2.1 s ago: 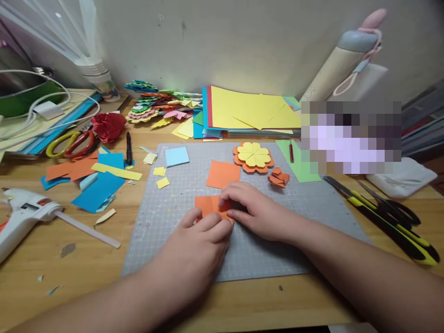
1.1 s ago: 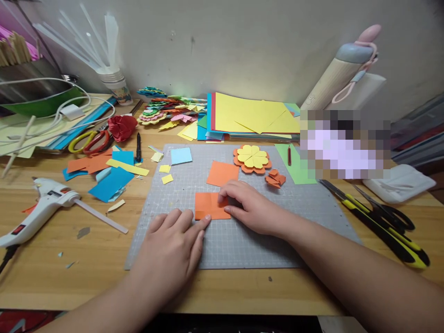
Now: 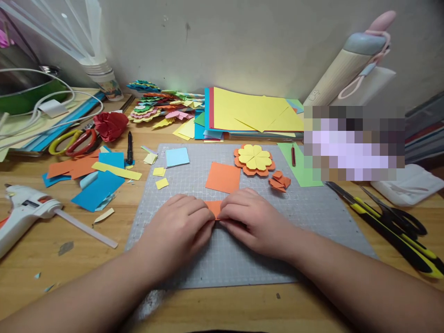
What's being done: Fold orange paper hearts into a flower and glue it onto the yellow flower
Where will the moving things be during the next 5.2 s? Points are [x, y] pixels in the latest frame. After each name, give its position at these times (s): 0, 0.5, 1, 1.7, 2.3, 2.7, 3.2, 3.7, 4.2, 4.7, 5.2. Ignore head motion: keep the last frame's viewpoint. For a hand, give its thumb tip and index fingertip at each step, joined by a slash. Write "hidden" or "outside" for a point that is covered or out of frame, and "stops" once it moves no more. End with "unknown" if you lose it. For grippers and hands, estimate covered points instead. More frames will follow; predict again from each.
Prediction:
folded orange paper: [215, 210] [220, 234] [218, 222] [210, 204] [215, 214] [212, 210] [214, 218] [211, 216] stops
left hand: [211, 221]/[209, 227] [206, 238]/[200, 256] [210, 230]/[213, 239] [190, 210]/[194, 217] [205, 207]/[204, 199] [201, 200]/[196, 201] [205, 231]/[209, 240] [208, 238]/[214, 238] [206, 252]/[212, 239] [205, 253]/[214, 238] [208, 243]/[201, 260]
right hand: [223, 223]/[222, 227] [234, 240]/[238, 259] [233, 230]/[227, 238] [255, 190]/[253, 195] [226, 215]/[215, 193] [223, 226]/[224, 229] [220, 239]/[222, 243] [224, 222]/[229, 230] [224, 219]/[231, 229] [225, 219]/[231, 228] [219, 231]/[218, 234]

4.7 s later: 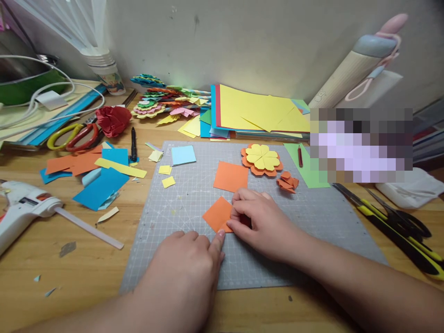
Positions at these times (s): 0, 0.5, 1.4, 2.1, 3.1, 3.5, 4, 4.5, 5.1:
folded orange paper: [221, 216] [221, 216] [225, 218] [222, 215] [238, 256] [247, 282] [252, 288] [226, 220] [218, 217]
left hand: [215, 254]/[223, 238] [220, 244]/[211, 261] [217, 239]/[206, 263] [216, 236]/[210, 251] [220, 240]/[217, 254] [233, 265]/[211, 273] [238, 267]/[214, 272] [214, 226]/[223, 232] [219, 233]/[216, 241]
right hand: [234, 219]/[241, 228] [232, 231]/[230, 234] [249, 236]/[265, 264] [230, 234]/[227, 237] [240, 243]/[245, 253] [240, 261]/[246, 257] [237, 269]/[248, 263] [248, 216]/[238, 205] [240, 231]/[223, 230]

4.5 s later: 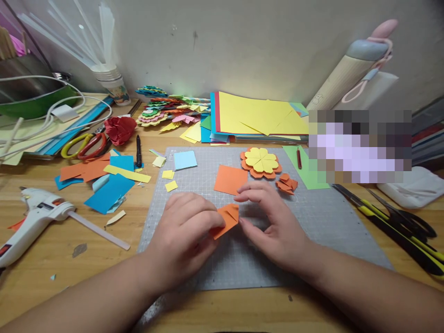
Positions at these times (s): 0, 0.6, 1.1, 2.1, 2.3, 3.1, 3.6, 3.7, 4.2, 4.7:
folded orange paper: [225, 221] [219, 218] [218, 222] [217, 228] stops
left hand: [214, 226]/[222, 232] [219, 233]/[217, 242] [208, 246]/[217, 256] [214, 231]/[204, 238] [214, 232]/[203, 238] [215, 231]/[203, 239] [215, 228]/[204, 237] [215, 228]/[203, 237] [215, 228]/[204, 236] [209, 226]/[200, 236]
right hand: [247, 217]/[236, 206] [239, 232]/[223, 231] [239, 237]/[228, 244] [238, 245]/[224, 250] [241, 246]/[223, 249] [240, 251]/[222, 251] [237, 264]/[218, 251] [229, 272]/[217, 252] [224, 263]/[221, 260] [206, 263]/[206, 251]

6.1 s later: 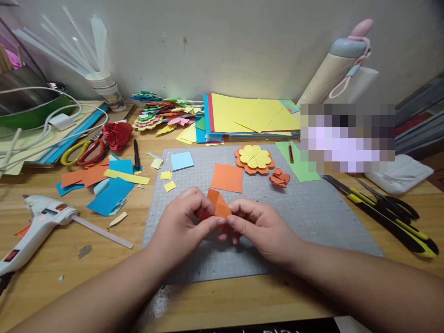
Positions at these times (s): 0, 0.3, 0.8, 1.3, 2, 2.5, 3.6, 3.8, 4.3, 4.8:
folded orange paper: [219, 205] [223, 221] [223, 219] [223, 220] [221, 217] stops
left hand: [219, 215]/[210, 220] [217, 218]/[222, 215] [217, 223]/[212, 234] [217, 228]/[215, 235] [218, 219]/[210, 228] [216, 216]/[208, 228] [217, 214]/[205, 225] [217, 213]/[217, 214] [205, 209]/[220, 220] [207, 206]/[218, 215]
right hand: [226, 219]/[226, 226] [230, 222]/[230, 228] [228, 223]/[233, 232] [230, 227]/[232, 228] [228, 216]/[235, 223] [228, 216]/[234, 222] [228, 211]/[237, 220] [228, 211]/[238, 221] [227, 211]/[237, 222] [220, 241]/[216, 232]

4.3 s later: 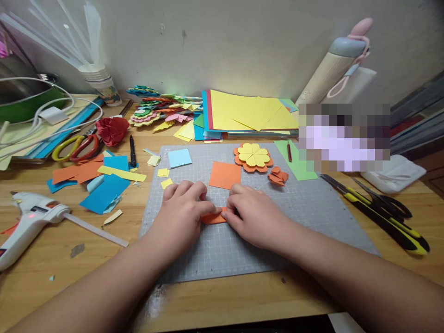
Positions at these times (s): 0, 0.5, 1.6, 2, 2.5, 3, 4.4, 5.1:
folded orange paper: [216, 216] [217, 216] [219, 216] [221, 216] [221, 215] [224, 214] [226, 211] [228, 210]
left hand: [202, 207]/[218, 218] [204, 204]/[215, 214] [210, 214]/[218, 215] [215, 215]/[217, 215] [216, 213]/[217, 215] [221, 213]/[217, 218] [227, 201]/[221, 211] [225, 203]/[219, 215]
right hand: [225, 209]/[235, 220] [218, 239]/[214, 230] [234, 249]/[227, 245] [236, 246]/[223, 231] [248, 224]/[253, 233] [229, 219]/[227, 222] [230, 206]/[235, 219] [225, 205]/[234, 213]

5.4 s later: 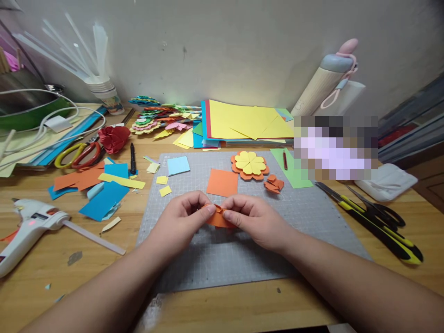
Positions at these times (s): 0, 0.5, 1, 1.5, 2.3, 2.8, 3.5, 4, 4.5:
folded orange paper: [219, 217] [219, 221] [221, 221] [222, 225] [224, 229] [228, 233] [224, 217] [227, 216] [228, 219]
left hand: [219, 206]/[210, 215] [222, 211]/[216, 222] [219, 209]/[210, 219] [222, 215]/[215, 224] [224, 216]/[215, 229] [226, 221]/[218, 234] [221, 206]/[216, 217] [224, 214]/[223, 223] [223, 215]/[224, 226]
right hand: [222, 215]/[223, 219] [222, 220]/[223, 230] [221, 216]/[226, 224] [223, 221]/[232, 232] [223, 223]/[231, 232] [226, 221]/[235, 234] [229, 210]/[227, 218] [232, 207]/[231, 215] [234, 210]/[231, 215]

